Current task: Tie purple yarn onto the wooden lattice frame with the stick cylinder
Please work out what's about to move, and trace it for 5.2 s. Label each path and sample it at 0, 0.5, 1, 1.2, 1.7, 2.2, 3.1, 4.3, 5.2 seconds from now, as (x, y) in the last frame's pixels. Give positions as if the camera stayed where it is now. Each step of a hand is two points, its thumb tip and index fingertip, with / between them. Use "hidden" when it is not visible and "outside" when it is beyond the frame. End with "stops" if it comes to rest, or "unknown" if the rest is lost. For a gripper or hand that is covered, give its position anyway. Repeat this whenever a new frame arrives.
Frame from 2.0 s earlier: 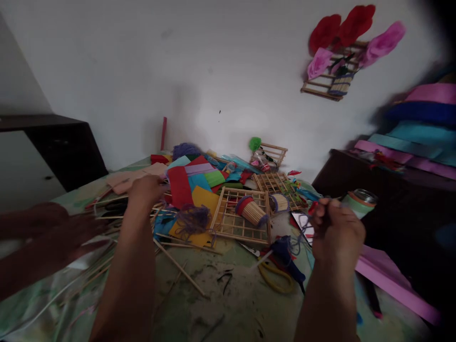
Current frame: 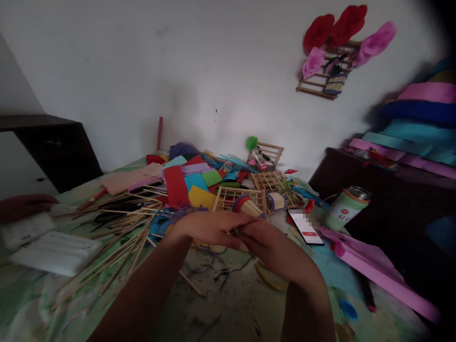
purple yarn strand: (239, 234) (258, 219) (254, 221) (256, 221) (260, 220) (256, 222) (254, 223) stops
left hand: (248, 251)/(263, 229) (220, 220)/(228, 224) (224, 223)/(234, 226) (225, 222)/(235, 224) (225, 223)/(235, 225) (225, 224)/(234, 225) (235, 219)/(244, 222) (254, 224)/(248, 220) (244, 219)/(251, 216)
right hand: (239, 239)/(235, 251) (264, 215)/(263, 213) (260, 217)/(257, 219) (262, 215)/(260, 217) (269, 212)/(268, 215) (262, 217)/(260, 217) (259, 218)/(258, 219) (259, 218)/(258, 221) (249, 228)/(251, 218)

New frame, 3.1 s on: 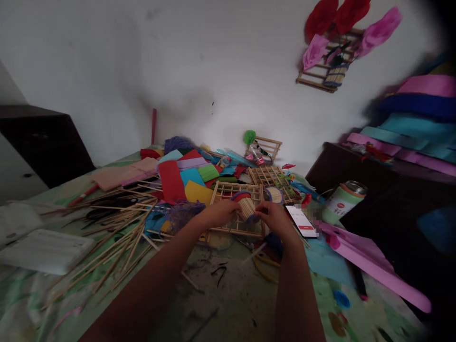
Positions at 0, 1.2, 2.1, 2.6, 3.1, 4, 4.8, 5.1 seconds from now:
purple yarn strand: (252, 218) (252, 216) (249, 216) (244, 239) (259, 275) (251, 246) (263, 220) (250, 196)
left hand: (233, 215)/(242, 217) (252, 219)/(246, 215) (242, 214)/(249, 211) (235, 241)/(241, 249) (261, 320)/(267, 302) (251, 258)/(237, 267) (251, 206)/(248, 219) (239, 192)/(237, 205)
right hand: (257, 213)/(256, 214) (256, 213)/(255, 216) (247, 223)/(249, 214) (278, 230)/(274, 231) (274, 268)/(268, 264) (250, 256)/(249, 227) (271, 196)/(272, 189) (262, 203)/(258, 199)

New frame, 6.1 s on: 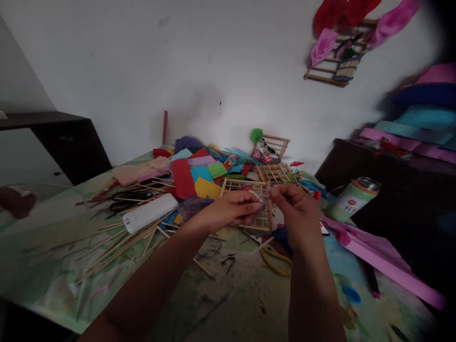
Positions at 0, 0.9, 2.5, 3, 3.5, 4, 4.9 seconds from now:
purple yarn strand: (266, 198) (272, 188) (281, 208) (271, 204) (289, 233) (268, 228) (265, 201)
left hand: (264, 204)/(258, 211) (236, 189)/(229, 194) (208, 200)/(203, 205) unknown
right hand: (271, 191)/(269, 194) (341, 186)/(339, 195) (408, 211)/(399, 222) (424, 211)/(413, 226) (327, 184)/(326, 199) (273, 185)/(274, 199) (277, 183)/(276, 196)

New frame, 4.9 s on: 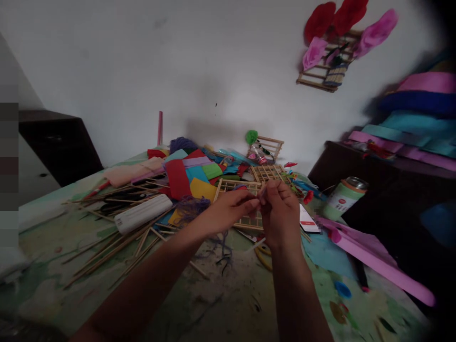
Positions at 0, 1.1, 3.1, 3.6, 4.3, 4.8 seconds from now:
purple yarn strand: (258, 198) (259, 197) (348, 273) (256, 189) (252, 189) (253, 188)
left hand: (259, 201)/(258, 210) (253, 203)/(248, 210) unknown
right hand: (270, 179)/(269, 192) (272, 180)/(273, 187) outside (259, 190)/(268, 173) (262, 187)/(267, 174) (259, 187)/(263, 175)

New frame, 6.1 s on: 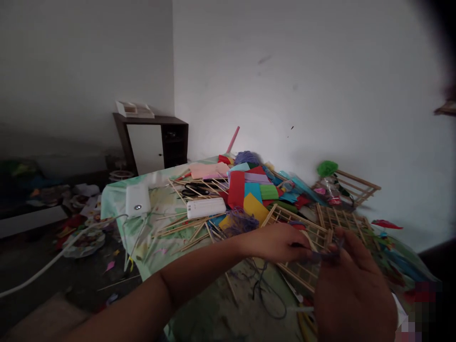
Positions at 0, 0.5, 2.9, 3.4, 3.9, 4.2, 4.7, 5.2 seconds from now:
purple yarn strand: (321, 255) (307, 252) (288, 218) (341, 244) (316, 239) (326, 239) (366, 270) (365, 266)
left hand: (313, 258)/(308, 265) (324, 254)/(331, 253) unknown
right hand: (342, 250)/(345, 232) (322, 244)/(323, 227) (336, 242)/(351, 233) (360, 253)/(363, 245) (322, 242)/(324, 229) (353, 249)/(353, 235) outside outside

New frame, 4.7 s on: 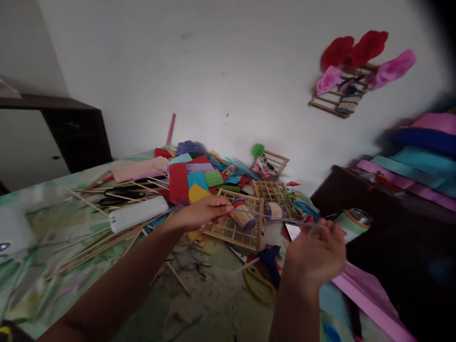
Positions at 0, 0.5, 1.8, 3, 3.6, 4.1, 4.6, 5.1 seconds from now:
purple yarn strand: (271, 219) (270, 216) (250, 210) (248, 213) (237, 214) (276, 213) (256, 223) (255, 214)
left hand: (234, 208)/(231, 218) (231, 210)/(227, 218) (235, 213)/(231, 221) (230, 209)/(227, 216) (232, 214)/(232, 221) (215, 198)/(217, 204) (249, 227)/(254, 211) (241, 209)/(238, 223)
right hand: (321, 229)/(334, 226) (313, 221)/(329, 219) (274, 210)/(281, 201) (265, 207)/(263, 203) (241, 211)/(241, 216) unknown

